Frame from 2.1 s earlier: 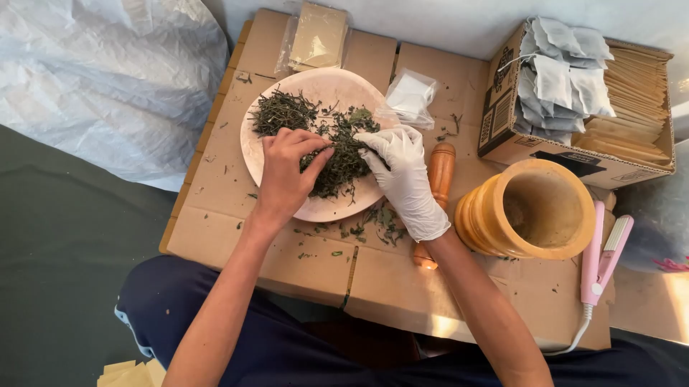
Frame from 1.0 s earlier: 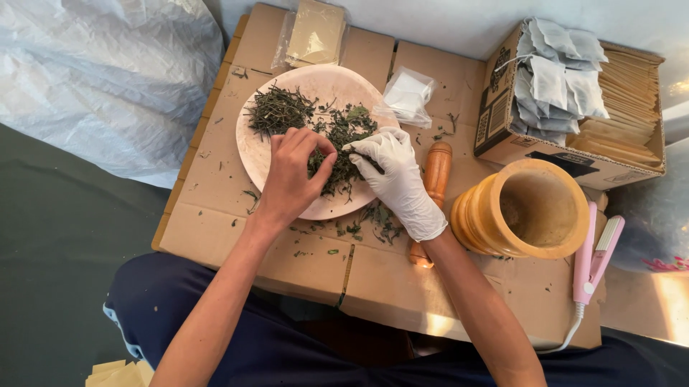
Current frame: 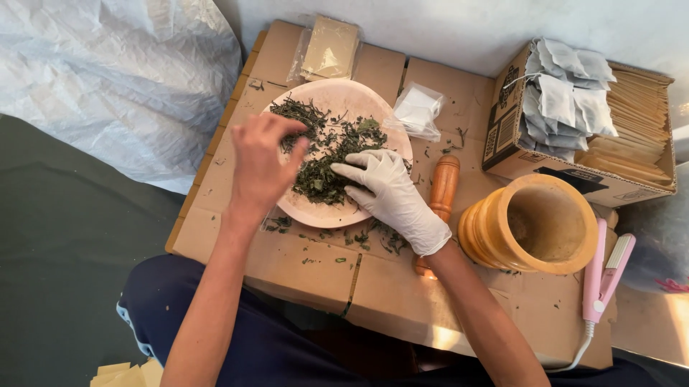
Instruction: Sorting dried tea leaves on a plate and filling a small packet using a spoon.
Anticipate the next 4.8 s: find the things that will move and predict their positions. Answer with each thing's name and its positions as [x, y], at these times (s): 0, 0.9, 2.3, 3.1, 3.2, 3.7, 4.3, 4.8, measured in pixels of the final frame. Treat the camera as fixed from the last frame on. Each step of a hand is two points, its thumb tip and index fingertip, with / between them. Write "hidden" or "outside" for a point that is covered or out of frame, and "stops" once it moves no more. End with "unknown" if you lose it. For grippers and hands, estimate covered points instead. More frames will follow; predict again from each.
pile of dried green tea leaves: [329, 170] [345, 171] [344, 170] [334, 172] [334, 172] [347, 167] [349, 167] [354, 158]
left hand: [306, 139]/[305, 131] [338, 157]/[333, 157] [349, 173]/[346, 160] [310, 127]/[306, 129] [289, 114]/[285, 115] [342, 182]/[342, 158] [344, 164]/[339, 167] [360, 189]/[352, 178]
right hand: [347, 188]/[335, 166] [362, 163]/[355, 152] [361, 162]/[355, 152] [363, 162]/[355, 149] [360, 166]/[352, 149] [375, 187]/[358, 143] [371, 160]/[363, 141] [372, 159]/[368, 138]

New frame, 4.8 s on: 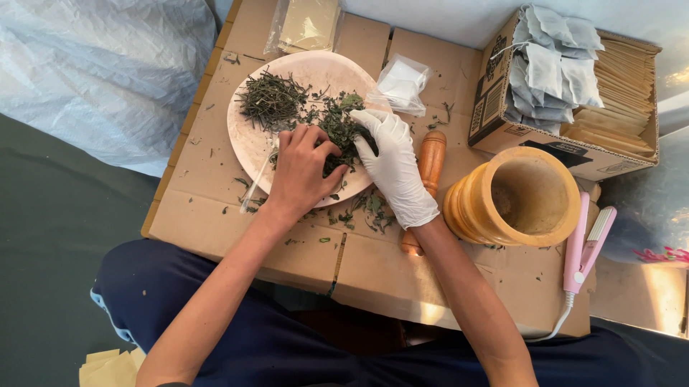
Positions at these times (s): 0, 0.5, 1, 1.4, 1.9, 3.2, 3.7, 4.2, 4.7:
pile of dried green tea leaves: [337, 134] [333, 138] [334, 139] [334, 138] [335, 134] [331, 141] [322, 145] [322, 145] [333, 134]
left hand: [344, 168]/[335, 156] [333, 147]/[330, 145] [333, 149]/[329, 146] [333, 148]/[333, 141] [329, 163]/[325, 155] [333, 147]/[332, 146] [318, 134]/[316, 133] [263, 88]/[255, 66] [323, 162]/[324, 146]
right hand: [356, 136]/[351, 112] [347, 142]/[340, 131] [346, 133]/[346, 135] [345, 128]/[349, 129] [350, 140]/[347, 128] [344, 145]/[342, 142] [362, 145]/[354, 144] [348, 156]/[345, 140] [345, 156]/[339, 147]

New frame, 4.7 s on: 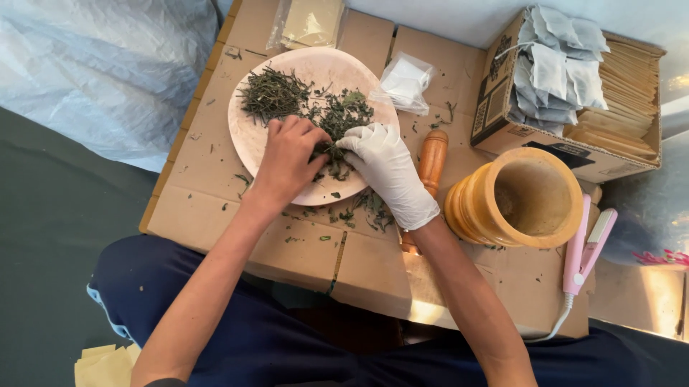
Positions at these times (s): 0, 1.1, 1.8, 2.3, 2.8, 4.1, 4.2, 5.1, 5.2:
left hand: [325, 160]/[326, 143] [321, 134]/[321, 130] [327, 141]/[324, 139] [334, 153]/[334, 148] [330, 146]/[328, 145] [328, 138]/[319, 117] [340, 165]/[335, 129] [329, 134]/[325, 126] [329, 134]/[325, 125]
right hand: [347, 154]/[341, 145] [362, 125]/[355, 115] [335, 166]/[345, 156] [340, 153]/[345, 150] [344, 153]/[348, 150] [353, 153]/[344, 122] [354, 153]/[345, 126] [360, 129]/[357, 115] [358, 129]/[356, 118]

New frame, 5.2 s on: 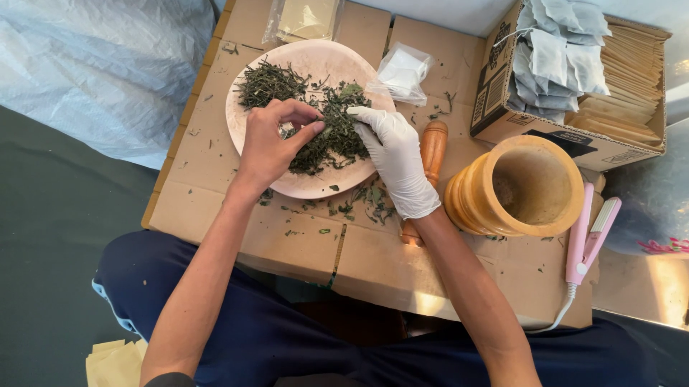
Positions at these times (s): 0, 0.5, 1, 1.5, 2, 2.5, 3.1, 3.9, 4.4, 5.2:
left hand: [326, 126]/[321, 117] [326, 125]/[320, 116] [331, 135]/[327, 121] [334, 137]/[335, 130] [333, 134]/[330, 126] [334, 134]/[333, 124] [259, 70]/[252, 73] [339, 153]/[337, 135] [342, 137]/[339, 137] [335, 122]/[334, 125]
right hand: [355, 121]/[353, 109] [362, 151]/[354, 116] [349, 141]/[347, 131] [343, 138]/[340, 128] [341, 136]/[337, 123] [341, 131]/[341, 129] [387, 125]/[367, 93] [349, 143]/[346, 135] [352, 137]/[345, 121] [342, 131]/[342, 129]

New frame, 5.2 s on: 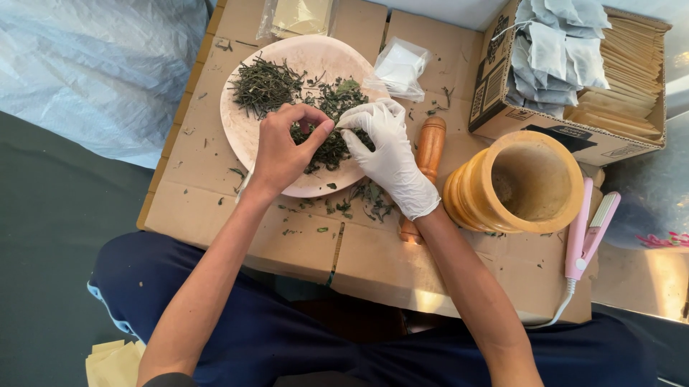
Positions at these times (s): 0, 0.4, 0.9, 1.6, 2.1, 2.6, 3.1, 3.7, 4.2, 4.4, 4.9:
left hand: [331, 120]/[331, 123] [335, 127]/[331, 123] [301, 103]/[300, 103] [328, 154]/[323, 124] [323, 128]/[323, 121] [335, 129]/[332, 128] [327, 119]/[327, 123] [330, 119]/[326, 125] [318, 114]/[315, 121] [315, 116]/[313, 120] [323, 145]/[324, 137]
right hand: [339, 129]/[338, 126] [339, 128]/[339, 127] [354, 121]/[349, 116] [341, 142]/[337, 126] [346, 123]/[346, 121] [341, 127]/[338, 123] [346, 124]/[341, 118] [342, 125]/[341, 121] [343, 131]/[339, 126] [338, 149]/[337, 125] [352, 125]/[346, 116]

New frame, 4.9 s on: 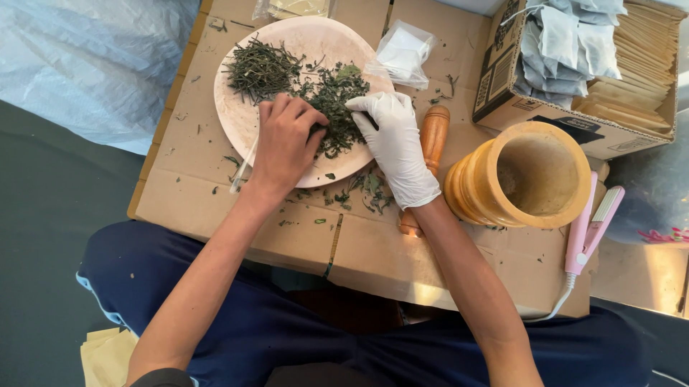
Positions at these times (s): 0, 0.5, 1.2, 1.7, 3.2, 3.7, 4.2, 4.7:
pile of dried green tea leaves: [337, 112] [327, 114] [331, 109] [331, 110] [314, 121] [325, 117] [336, 117] [332, 117]
left hand: [322, 133]/[323, 124] [316, 117]/[321, 114] [328, 136]/[326, 129] [327, 132]/[323, 129] [261, 65]/[258, 68] [308, 134]/[304, 107] [326, 120]/[323, 104] [321, 118]/[321, 102]
right hand: [353, 112]/[347, 103] [339, 138]/[331, 120] [338, 138]/[340, 130] [345, 129]/[344, 122] [363, 110]/[352, 85] [362, 127]/[353, 103] [358, 106]/[350, 95] [338, 126]/[330, 94]

